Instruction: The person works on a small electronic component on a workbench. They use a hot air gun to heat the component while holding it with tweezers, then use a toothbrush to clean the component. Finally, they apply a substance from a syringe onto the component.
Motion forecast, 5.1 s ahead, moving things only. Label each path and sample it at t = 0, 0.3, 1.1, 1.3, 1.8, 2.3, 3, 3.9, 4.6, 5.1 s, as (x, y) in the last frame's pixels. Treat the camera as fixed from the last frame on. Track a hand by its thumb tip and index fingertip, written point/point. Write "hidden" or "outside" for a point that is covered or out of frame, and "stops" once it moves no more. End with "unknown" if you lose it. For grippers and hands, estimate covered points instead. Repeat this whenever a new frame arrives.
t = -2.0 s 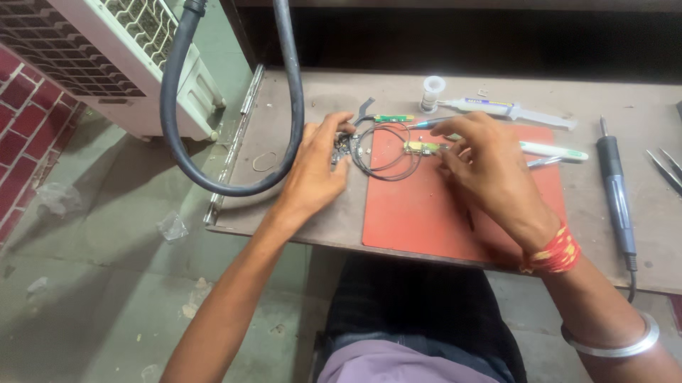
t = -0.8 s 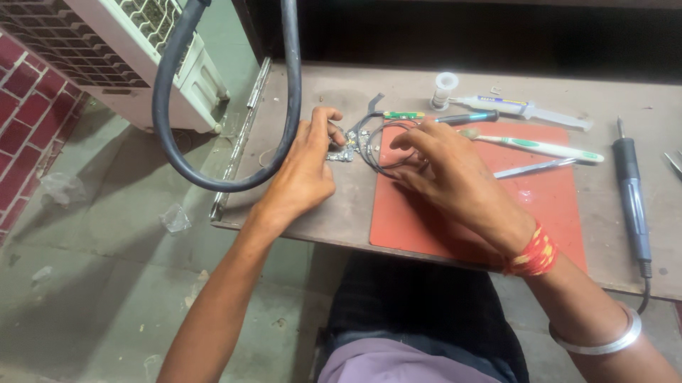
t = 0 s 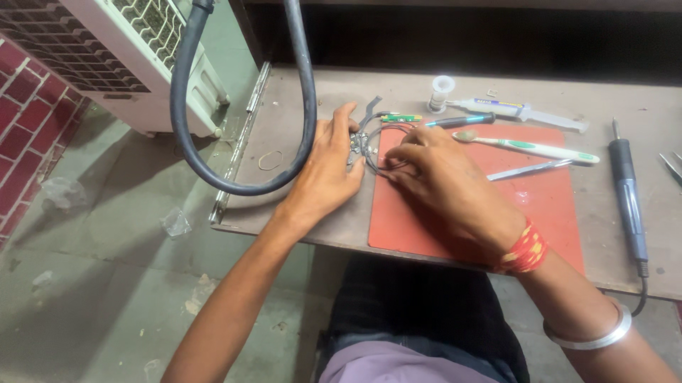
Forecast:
small dark circuit board: (358, 141) (362, 140) (356, 135) (356, 132) (365, 129) (382, 126) (430, 120) (502, 85) (515, 77) (516, 86)
left hand: (361, 161)/(353, 104) (365, 161)/(361, 103) (357, 146)/(362, 119) (343, 140)/(350, 116) (356, 139)/(353, 118) (364, 141)/(366, 126) (408, 132)/(409, 115) (484, 93)/(493, 74) (498, 72)/(507, 58) (495, 80)/(505, 70)
right hand: (390, 175)/(391, 160) (391, 178)/(390, 169) (395, 172)/(400, 166) (398, 169)/(402, 165) (399, 149)/(401, 118) (400, 144)/(402, 109) (442, 131)/(439, 111) (520, 89)/(506, 84) (544, 83)/(521, 98) (545, 92)/(524, 105)

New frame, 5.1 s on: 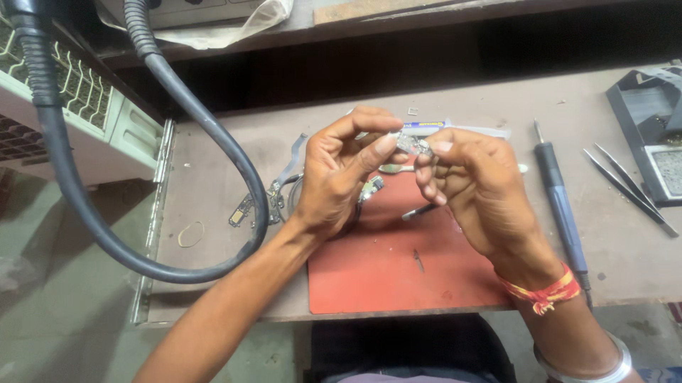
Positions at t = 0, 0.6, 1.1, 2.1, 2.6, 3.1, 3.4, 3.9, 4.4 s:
small dark circuit board: (412, 144) (409, 152) (401, 145) (395, 147) (397, 146) (401, 154) (405, 151) (415, 141) (417, 142)
left hand: (388, 144)/(398, 129) (386, 151)/(394, 138) (382, 141)/(395, 126) (385, 147)/(393, 122) (386, 153)/(398, 121) (390, 155)/(403, 133) (386, 150)/(402, 131) (397, 164)/(404, 135) (398, 163)/(407, 135)
right hand: (445, 144)/(427, 160) (441, 154)/(424, 165) (427, 151)/(413, 164) (407, 160)/(404, 149) (405, 166)/(404, 151) (424, 141)/(401, 156) (431, 138)/(410, 152) (440, 130)/(418, 142) (440, 131)/(420, 145)

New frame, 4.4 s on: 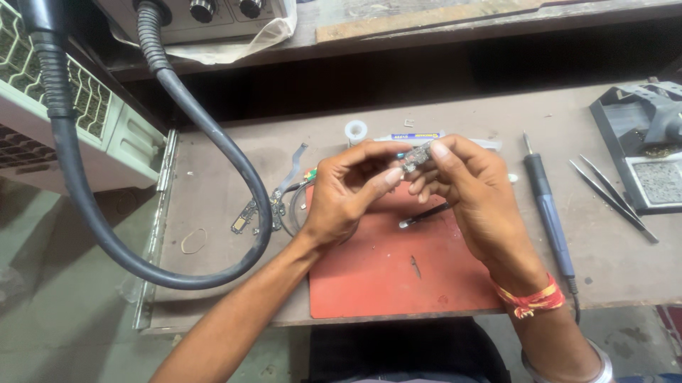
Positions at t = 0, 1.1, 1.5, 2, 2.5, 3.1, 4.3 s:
small dark circuit board: (417, 157) (397, 140) (403, 171) (417, 168) (446, 121) (448, 55) (437, 25)
left hand: (398, 178)/(406, 150) (378, 155)/(383, 137) (385, 159)/(391, 148) (395, 170)/(403, 154) (420, 140)/(423, 120) (427, 73)/(428, 53) (414, 46)/(413, 29)
right hand: (438, 147)/(419, 160) (458, 139)/(433, 140) (425, 166)/(420, 150) (437, 164)/(439, 144) (472, 111)/(469, 97) (480, 55)/(475, 31) (470, 5)/outside

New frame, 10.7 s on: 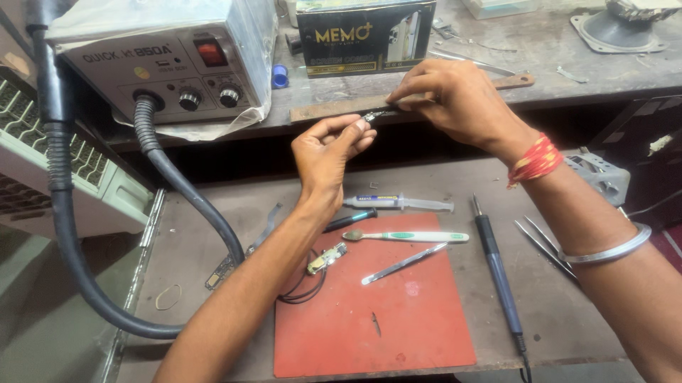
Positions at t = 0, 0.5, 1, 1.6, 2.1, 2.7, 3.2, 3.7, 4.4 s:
left hand: (360, 121)/(361, 117) (360, 121)/(361, 116) (361, 123)/(360, 119) (353, 126)/(355, 119) (381, 178)/(382, 174) (308, 146)/(301, 144) (263, 147)/(252, 144) (203, 151)/(189, 133) (124, 129)/(70, 88)
right hand: (404, 105)/(394, 98) (403, 107)/(394, 97) (403, 110)/(394, 97) (407, 108)/(398, 94) (403, 148)/(404, 138) (381, 187)/(385, 177) (278, 148)/(278, 128) (196, 140)/(179, 109) (176, 66)/(140, 30)

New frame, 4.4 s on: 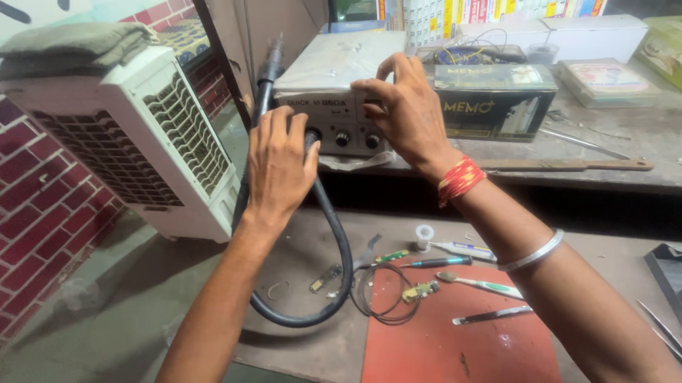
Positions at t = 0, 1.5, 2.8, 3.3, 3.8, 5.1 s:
hot air gun with hose: (265, 94) (263, 98) (262, 95) (268, 75) (315, 88) (429, 109)
left hand: (318, 145)/(301, 114) (272, 121)/(260, 101) (263, 105)/(256, 92) (264, 94)/(259, 70) (301, 97)/(311, 85) (446, 151)/(428, 130)
right hand: (365, 110)/(356, 85) (367, 113)/(355, 91) (366, 107)/(357, 90) (361, 109)/(360, 88) (363, 124)/(376, 92) (443, 128)/(443, 105)

